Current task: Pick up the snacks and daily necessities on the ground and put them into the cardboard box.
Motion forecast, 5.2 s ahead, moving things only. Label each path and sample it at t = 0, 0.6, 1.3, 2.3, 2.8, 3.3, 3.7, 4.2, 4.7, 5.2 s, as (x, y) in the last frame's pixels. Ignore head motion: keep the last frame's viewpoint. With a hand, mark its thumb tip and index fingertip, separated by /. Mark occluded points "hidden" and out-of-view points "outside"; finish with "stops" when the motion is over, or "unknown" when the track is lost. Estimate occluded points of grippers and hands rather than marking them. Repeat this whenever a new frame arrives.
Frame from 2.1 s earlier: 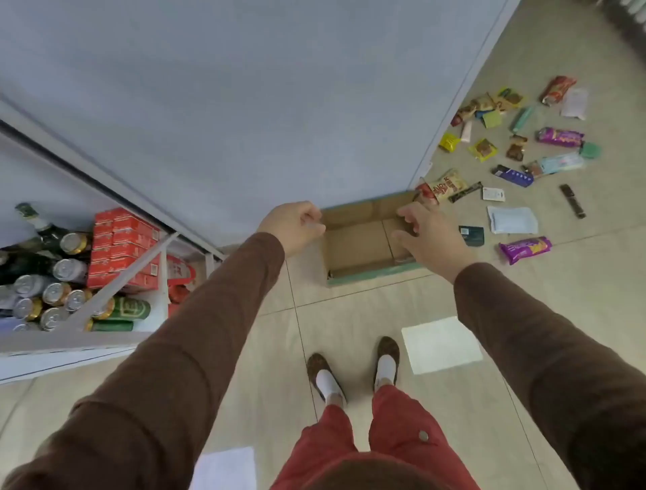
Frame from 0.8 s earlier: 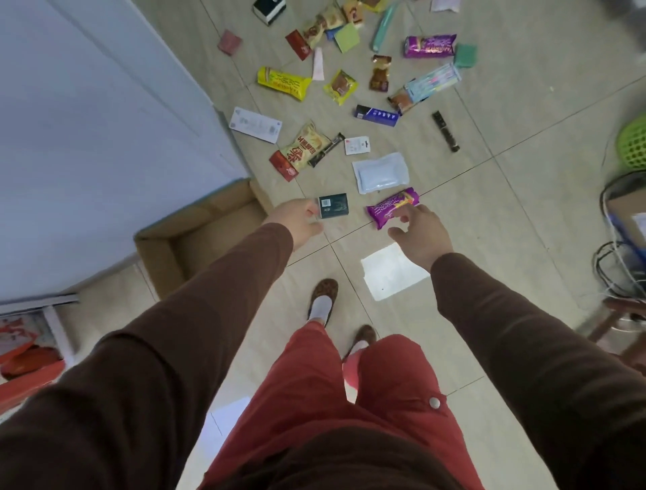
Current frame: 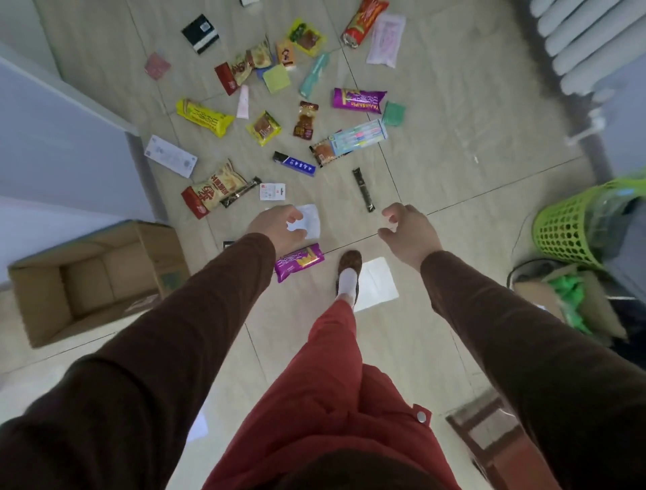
black stick sachet: (363, 190) (363, 190) (363, 190) (349, 134) (347, 115) (350, 106) (361, 118) (335, 144) (286, 218) (216, 258)
multicolour toothbrush pack: (358, 137) (358, 137) (358, 137) (354, 145) (341, 124) (349, 120) (356, 133) (330, 162) (283, 242) (215, 283)
red and orange flat snack packet: (324, 152) (324, 152) (324, 152) (328, 154) (313, 119) (323, 131) (327, 139) (299, 175) (247, 282) (177, 333)
small brown snack packet: (306, 120) (306, 120) (306, 120) (306, 120) (306, 120) (309, 115) (318, 137) (290, 178) (240, 289) (168, 338)
purple snack bag: (359, 100) (359, 100) (359, 100) (359, 100) (359, 100) (353, 96) (358, 106) (329, 130) (275, 207) (206, 248)
left hand: (303, 231)/(297, 219) (348, 153)/(340, 148) (328, 154)/(317, 147) (329, 155)/(321, 156) (312, 124)/(304, 124) (317, 131)/(311, 129) (321, 142)/(307, 130) (299, 178)/(293, 178) (243, 291)/(238, 287) (174, 341)/(168, 336)
right hand: (383, 231)/(385, 215) (403, 137)/(403, 129) (356, 174)/(363, 168) (361, 147)/(358, 130) (349, 121)/(353, 116) (352, 114)/(355, 106) (355, 124)/(361, 126) (328, 152)/(331, 153) (272, 248)/(276, 243) (193, 293)/(200, 290)

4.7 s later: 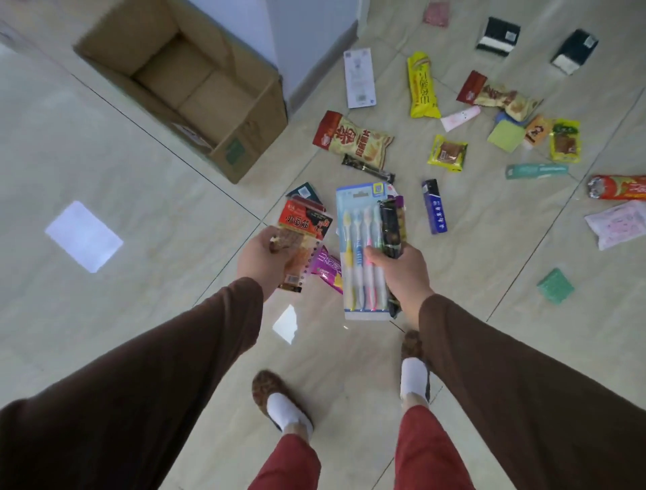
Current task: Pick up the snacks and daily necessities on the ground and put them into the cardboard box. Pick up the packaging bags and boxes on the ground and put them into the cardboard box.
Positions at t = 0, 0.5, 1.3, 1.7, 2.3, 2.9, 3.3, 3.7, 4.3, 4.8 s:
black stick sachet: (392, 237) (295, 185) (225, 128) (232, 101) (218, 107) (205, 112) (205, 112) (205, 112) hidden hidden
multicolour toothbrush pack: (363, 252) (264, 201) (185, 126) (200, 94) (194, 88) stops
red and orange flat snack packet: (301, 242) (183, 194) (79, 61) (128, 27) (123, 7) hidden hidden hidden hidden hidden
small brown snack packet: (286, 238) (148, 172) (23, 10) outside hidden hidden hidden hidden hidden hidden
purple snack bag: (401, 217) (301, 167) (237, 114) (248, 95) (222, 119) (222, 119) (222, 119) (222, 119) hidden hidden
left hand: (287, 244)/(286, 233) (170, 196)/(172, 185) (63, 57)/(69, 53) (112, 21)/(112, 9) (100, 31)/(113, 29) (176, 148)/(189, 147) (269, 235)/(282, 231) (357, 234)/(365, 226) (517, 279)/(516, 265) (581, 256)/(575, 244)
right hand: (365, 247)/(370, 247) (246, 183)/(256, 189) (137, 74)/(153, 89) (145, 19)/(177, 55) (148, 67)/(154, 71) (214, 209)/(224, 209) (303, 297)/(316, 294) (396, 286)/(405, 282) (574, 330)/(578, 322) (630, 299)/(631, 299)

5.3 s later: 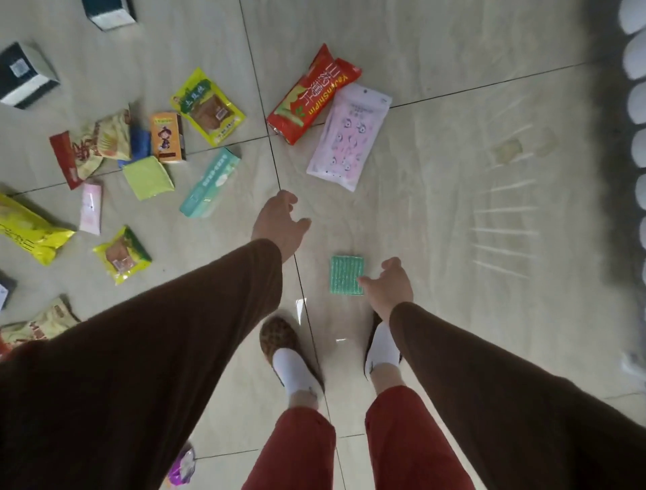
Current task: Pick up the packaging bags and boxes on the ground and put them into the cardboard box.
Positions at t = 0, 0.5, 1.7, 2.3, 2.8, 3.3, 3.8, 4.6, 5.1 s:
green scouring sponge: (347, 275) (344, 276) (314, 125) (314, 153) (273, 230) (218, 375) outside outside outside
pink cartoon pouch: (349, 136) (356, 132) (244, 188) (246, 185) (216, 255) (175, 424) outside outside outside
red snack bag: (312, 94) (312, 94) (319, 103) (316, 138) (277, 209) (219, 343) outside outside outside
teal toothpaste box: (210, 183) (210, 183) (220, 172) hidden hidden hidden hidden hidden hidden
left hand: (308, 220)/(296, 204) (351, 161)/(322, 136) (223, 199)/(214, 187) (234, 194)/(218, 194) (196, 272)/(175, 276) outside outside outside outside
right hand: (361, 277)/(381, 267) (340, 269)/(367, 261) (314, 104)/(301, 98) (298, 149)/(311, 122) (231, 243)/(250, 213) (139, 470)/(154, 415) outside outside outside

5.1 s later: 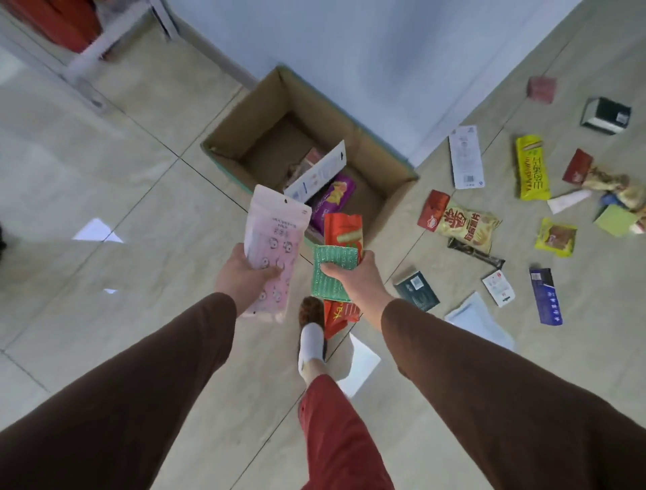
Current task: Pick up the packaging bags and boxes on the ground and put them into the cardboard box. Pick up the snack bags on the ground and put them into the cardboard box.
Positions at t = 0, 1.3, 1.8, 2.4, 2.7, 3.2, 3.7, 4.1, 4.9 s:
green scouring sponge: (334, 273) (274, 141) (274, 141) (274, 141) hidden hidden hidden hidden hidden
pink cartoon pouch: (274, 253) (305, 168) (305, 168) (305, 168) (305, 168) hidden hidden hidden hidden
red snack bag: (343, 253) (290, 154) (290, 154) (290, 154) (290, 154) hidden hidden hidden hidden
left hand: (282, 268)/(259, 255) (277, 163)/(284, 156) (391, 310)/(403, 297) (534, 433)/(535, 409) (602, 426)/(603, 401) outside outside outside (627, 224)/(604, 208)
right hand: (321, 267)/(344, 258) (329, 212)/(349, 211) (419, 368)/(435, 358) outside/(587, 475) outside outside outside outside outside

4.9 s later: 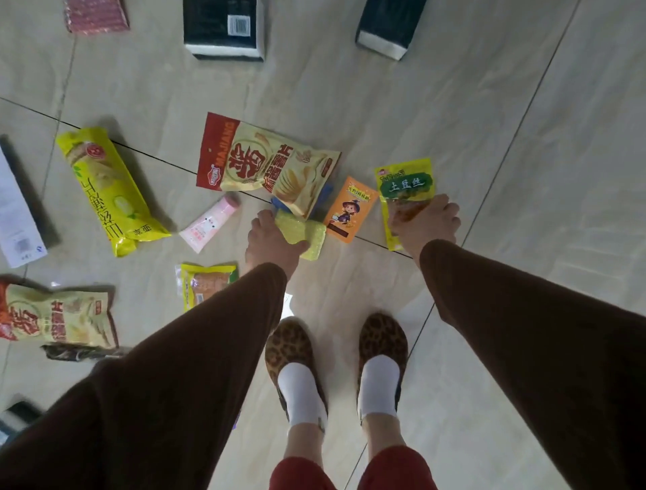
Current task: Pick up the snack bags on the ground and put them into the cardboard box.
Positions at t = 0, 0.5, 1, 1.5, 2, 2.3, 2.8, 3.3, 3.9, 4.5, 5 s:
yellow-green scouring sponge: (301, 234) (286, 253) (283, 171) (276, 191) (332, 211) (292, 249) (188, 317) (199, 316) (144, 423) outside outside
yellow shredded potato packet: (407, 200) (401, 211) (347, 209) (369, 199) (390, 211) (351, 219) (208, 225) (245, 237) (227, 291) outside outside
cream and red Majiang chip bag: (268, 165) (268, 165) (265, 161) (279, 184) (317, 189) (278, 224) (175, 299) (191, 298) (155, 369) outside outside
left hand: (309, 242)/(272, 219) (290, 248)/(280, 247) (271, 157)/(246, 188) (279, 179)/(274, 177) (335, 202)/(293, 185) (290, 238)/(274, 229) (182, 306)/(161, 302) (191, 303)/(171, 302) (129, 414)/(105, 406) outside outside
right hand: (388, 213)/(435, 206) (385, 211)/(384, 220) (327, 206)/(366, 217) (342, 205)/(350, 199) (366, 217)/(376, 208) (327, 234)/(333, 222) (189, 251)/(208, 219) (224, 264)/(242, 227) (177, 355)/(167, 348) outside outside

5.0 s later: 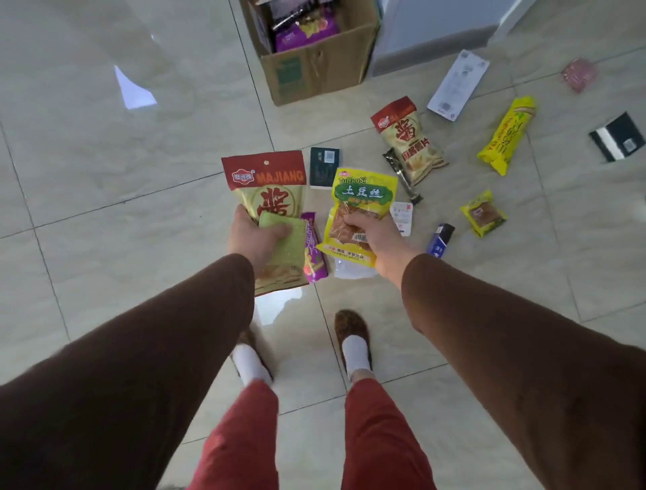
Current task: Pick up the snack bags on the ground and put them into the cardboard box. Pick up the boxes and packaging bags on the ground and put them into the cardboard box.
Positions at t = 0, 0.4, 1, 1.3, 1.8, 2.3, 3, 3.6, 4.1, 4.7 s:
yellow-green scouring sponge: (283, 238) (178, 169) (163, 2) outside outside hidden hidden hidden hidden hidden
yellow shredded potato packet: (358, 217) (295, 175) (287, 101) (292, 55) (314, 20) (311, 52) (311, 52) hidden hidden hidden
cream and red Majiang chip bag: (270, 217) (207, 166) (198, 44) outside outside outside outside outside outside hidden
dark green tissue pack: (324, 167) (324, 167) (324, 167) (324, 167) (324, 167) (324, 167) (324, 167) (324, 167) (323, 176) (383, 193)
purple snack bag: (313, 248) (313, 248) (313, 248) (313, 248) (313, 248) (313, 248) (313, 248) (313, 248) (302, 249) (352, 238)
left hand: (291, 228)/(267, 211) (183, 155)/(166, 141) outside outside outside outside (230, 140)/(256, 138) (298, 166)/(316, 164) (314, 174)/(337, 174) (375, 195)/(388, 184)
right hand: (341, 221)/(347, 213) (237, 157)/(255, 152) (234, 32)/(260, 40) outside outside (259, 2)/(283, 18) (231, 203)/(257, 213) (297, 248)/(314, 241) (297, 252)/(319, 245) (338, 240)/(357, 246)

